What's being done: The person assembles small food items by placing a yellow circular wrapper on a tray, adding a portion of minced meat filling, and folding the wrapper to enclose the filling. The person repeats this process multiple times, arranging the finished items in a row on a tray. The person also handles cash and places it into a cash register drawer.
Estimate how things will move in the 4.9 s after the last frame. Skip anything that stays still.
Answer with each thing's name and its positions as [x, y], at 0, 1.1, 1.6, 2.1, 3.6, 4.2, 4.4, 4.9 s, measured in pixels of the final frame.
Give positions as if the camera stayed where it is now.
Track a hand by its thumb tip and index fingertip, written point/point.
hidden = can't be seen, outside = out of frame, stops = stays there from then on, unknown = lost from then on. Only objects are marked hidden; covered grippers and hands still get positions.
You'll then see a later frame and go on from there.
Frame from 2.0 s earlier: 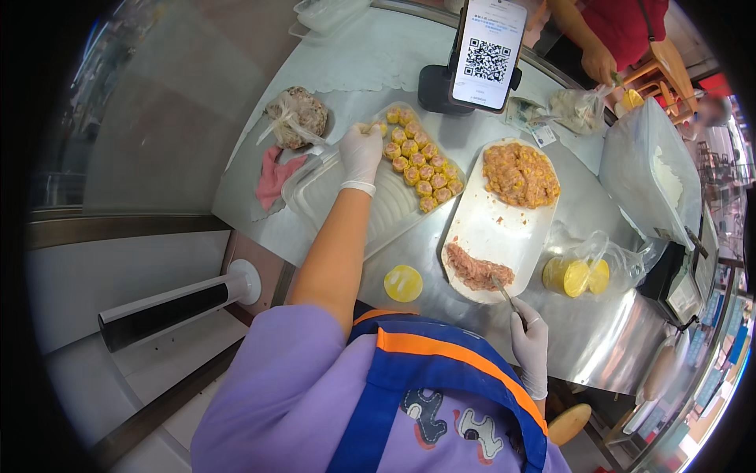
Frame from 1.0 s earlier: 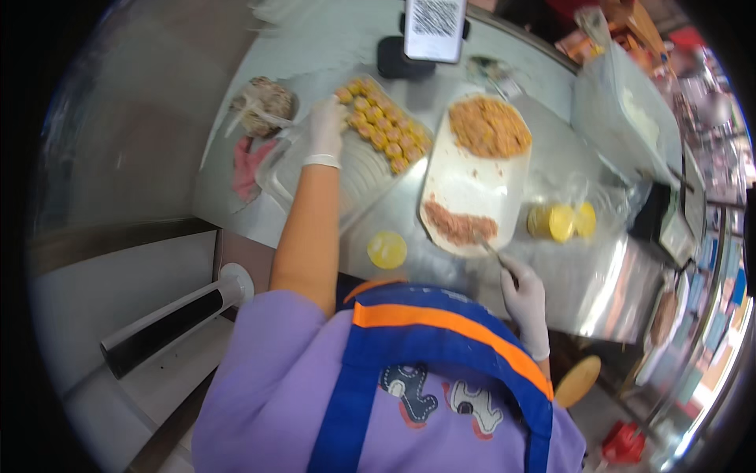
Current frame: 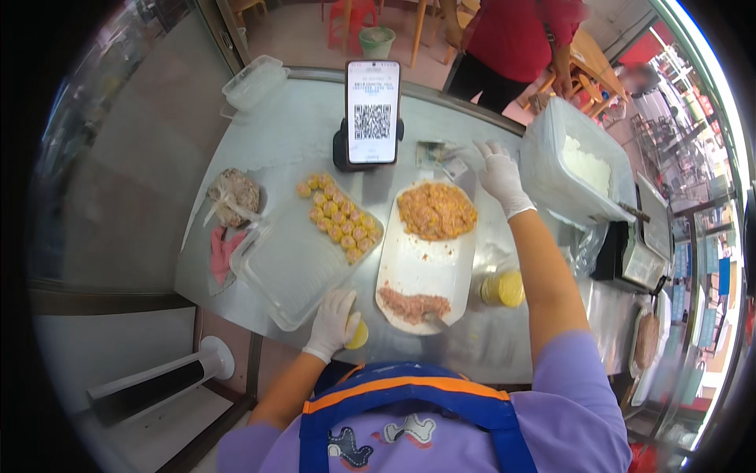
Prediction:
purple five-yuan banknote: [454, 166] [541, 362] [539, 382] [609, 333] [616, 325] [638, 330] [646, 330] [653, 330]
blue-green ten-yuan banknote: [432, 154] [540, 339] [541, 361] [602, 351] [595, 346] [614, 336] [623, 327] [624, 316]
black cash drawer: hidden [607, 267] [607, 267] [607, 267] [611, 320] [637, 327] stops
left hand: [357, 316]/[352, 295] [351, 326]/[358, 321] [529, 376]/[534, 372] [606, 335]/[604, 333] [599, 333]/[598, 317] [620, 331]/[615, 301] [626, 327]/[621, 300] [627, 309]/[624, 305]
right hand: [483, 171]/[474, 144] [548, 349]/[549, 346] [544, 368]/[548, 369] [621, 331]/[615, 324] [623, 350]/[628, 343] [627, 327]/[627, 322] [632, 327]/[633, 318] [636, 328]/[637, 320]

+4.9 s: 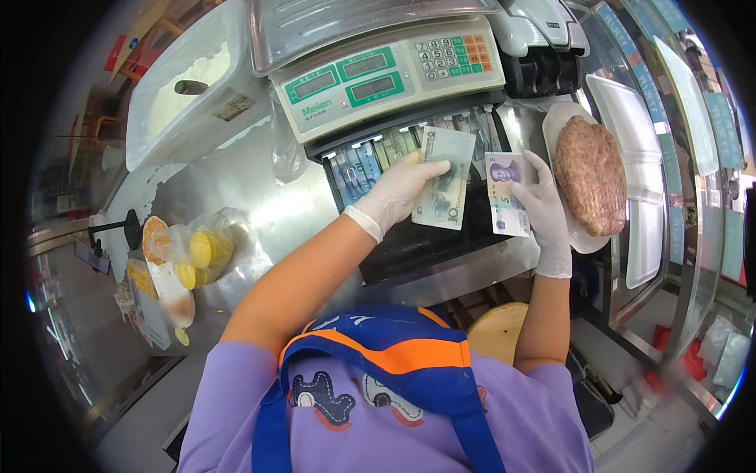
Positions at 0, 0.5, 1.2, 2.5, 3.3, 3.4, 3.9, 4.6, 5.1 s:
purple five-yuan banknote: [508, 194] [467, 172] [408, 159] [408, 159] hidden hidden hidden hidden hidden
blue-green ten-yuan banknote: [444, 179] [427, 164] [439, 197] [355, 184] hidden hidden hidden hidden hidden
black cash drawer: [423, 222] [423, 222] [423, 222] [423, 222] [406, 127] [255, 150] stops
round wooden stool: [500, 333] [500, 333] [500, 333] [500, 333] [500, 333] [500, 333] [515, 333] [482, 340] [397, 379]
left hand: [445, 162]/[448, 154] [430, 147]/[443, 132] [440, 183]/[445, 175] [322, 200]/[342, 201] [272, 274]/[282, 267] [263, 282]/[274, 275] [229, 316]/[238, 312] [181, 343]/[189, 340] [132, 318]/[141, 317]
right hand: [515, 183]/[517, 162] [450, 143]/[455, 138] [467, 206]/[483, 172] [436, 251]/[440, 255] [391, 143]/[392, 141] [401, 157]/[401, 149] [495, 373]/[493, 372] [459, 368]/[462, 362] [365, 407]/[384, 413]

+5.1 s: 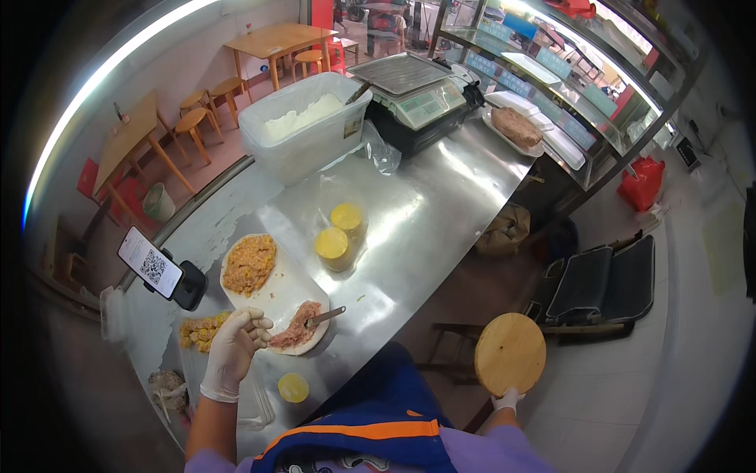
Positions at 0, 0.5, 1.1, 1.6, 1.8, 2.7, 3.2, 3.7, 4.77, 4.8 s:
metal filling spatula: [326, 316] [326, 316] [326, 316] [318, 317] [323, 313] [318, 337] [315, 351] [315, 343] [313, 326] [314, 326]
round yellow dumpling wrapper: [293, 387] [293, 387] [293, 387] [297, 380] [293, 376] [299, 357] [310, 359] [312, 360] [306, 330] [307, 330]
left hand: [245, 312]/[258, 313] [203, 319]/[217, 321] [271, 373]/[275, 371] [315, 387]/[309, 387] [315, 386]/[309, 384] [289, 351]/[297, 344] [293, 348]/[300, 340] [298, 352]/[307, 348] [284, 325]/[301, 310] [282, 325]/[300, 310]
right hand: [509, 392]/[525, 391] [478, 425]/[492, 414] [508, 248]/[503, 241] [335, 320]/[323, 311] [334, 318]/[326, 314] [303, 333]/[292, 331] [336, 350]/[320, 348] [332, 342]/[316, 338] [345, 325]/[321, 323] [344, 326]/[321, 325]

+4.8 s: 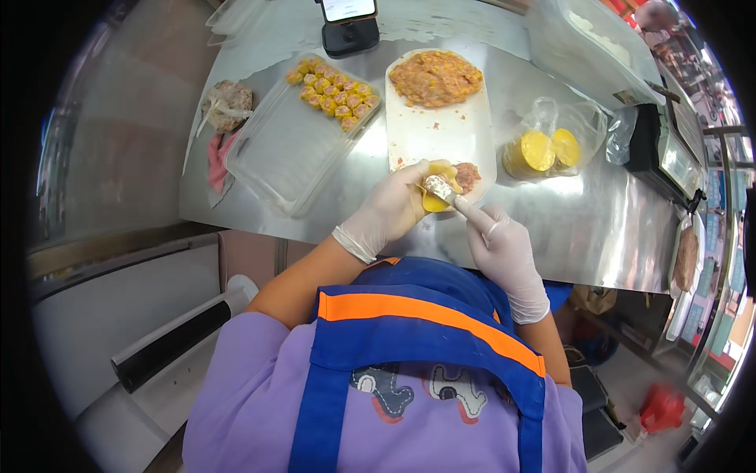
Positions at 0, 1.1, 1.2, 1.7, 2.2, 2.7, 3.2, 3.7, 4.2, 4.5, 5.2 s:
metal filling spatula: [446, 193] [457, 207] [459, 210] [458, 214] [456, 217] [455, 221] [474, 217] [523, 215] [455, 191] [486, 196] [461, 200]
round yellow dumpling wrapper: [438, 189] [447, 200] [451, 205] [451, 212] [456, 223] [447, 225] [434, 210] [436, 188] [432, 186] [427, 179] [433, 194]
left hand: [419, 159]/[447, 164] [454, 218]/[458, 198] [460, 225]/[468, 204] [449, 231]/[460, 203] [461, 240]/[487, 221] [452, 239]/[460, 227] [468, 239]/[453, 222] [454, 215]/[461, 170] [461, 197]/[451, 189] [450, 191]/[446, 169] [468, 210]/[454, 202]
right hand: [475, 229]/[460, 204] [491, 232]/[477, 223] [492, 232]/[479, 222] [494, 228]/[474, 214] [496, 231]/[480, 221] [501, 230]/[479, 218] [518, 241]/[499, 222] [538, 235]/[524, 227] [486, 228]/[469, 197] [508, 230]/[496, 203] [495, 228]/[482, 207]

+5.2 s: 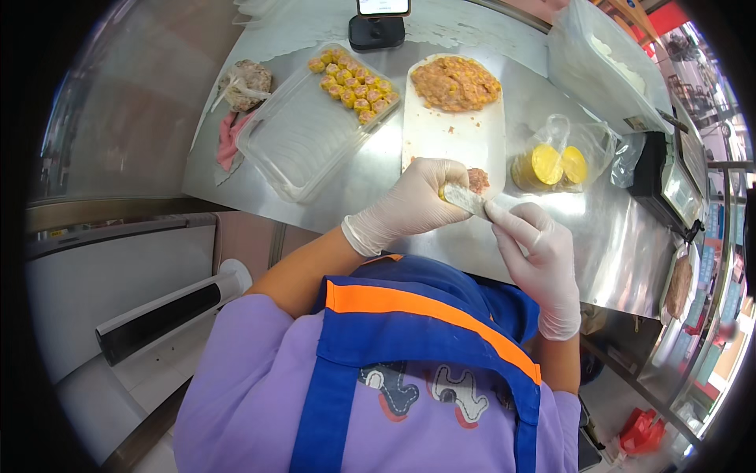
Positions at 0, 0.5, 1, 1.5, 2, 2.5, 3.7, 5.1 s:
metal filling spatula: [471, 202] [487, 208] [442, 205] [437, 221] [516, 215] [477, 201] [475, 207] [504, 220]
round yellow dumpling wrapper: [446, 193] [393, 185] [396, 211] [416, 212] [434, 190] [451, 184] [441, 193] [304, 94]
left hand: [478, 212]/[465, 203] [416, 200]/[413, 192] [409, 226]/[408, 218] [438, 230]/[431, 222] [453, 219]/[459, 173] [478, 202]/[464, 192] [464, 216]/[452, 203] [309, 90]/[310, 88]
right hand: [503, 232]/[493, 210] [508, 234]/[500, 219] [462, 222]/[453, 208] [462, 241]/[450, 224] [520, 243]/[513, 223] [499, 233]/[492, 207] [499, 231]/[491, 212] [523, 242]/[521, 226]

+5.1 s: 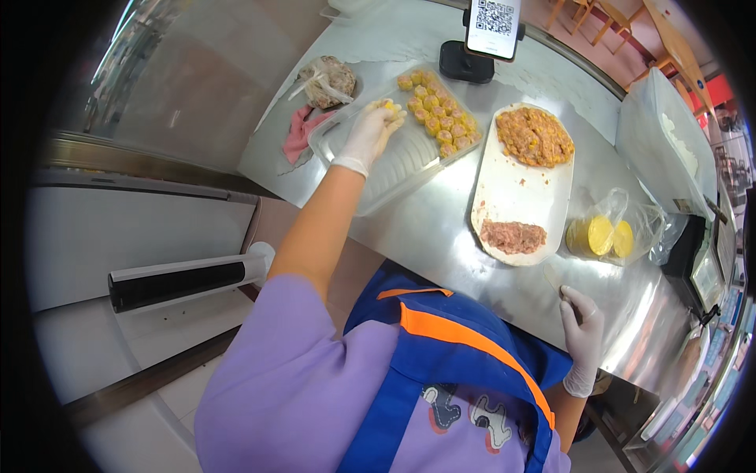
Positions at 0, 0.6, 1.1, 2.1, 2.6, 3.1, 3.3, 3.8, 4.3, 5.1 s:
metal filling spatula: [553, 280] [559, 274] [560, 267] [558, 274] [558, 274] [558, 273] [558, 273] [551, 208] [433, 84] [443, 90]
round yellow dumpling wrapper: [389, 108] [403, 90] [401, 83] [397, 85] [417, 96] [414, 93] [413, 92] [411, 90] hidden hidden
left hand: [395, 105]/[395, 103] [411, 95]/[404, 88] [410, 85]/[406, 82] [409, 84]/[400, 86] [426, 94]/[419, 99] [427, 88]/[410, 93] [428, 88]/[413, 91] [405, 84]/[409, 94] [418, 93]/[420, 96] [420, 93]/[418, 94]
right hand: [565, 304]/[566, 290] [569, 300]/[570, 286] [571, 292]/[572, 279] [569, 298]/[569, 285] [568, 296]/[569, 284] [568, 296]/[569, 283] [569, 295]/[569, 282] [566, 229]/[563, 215] [451, 93]/[449, 87] [460, 101]/[458, 94]

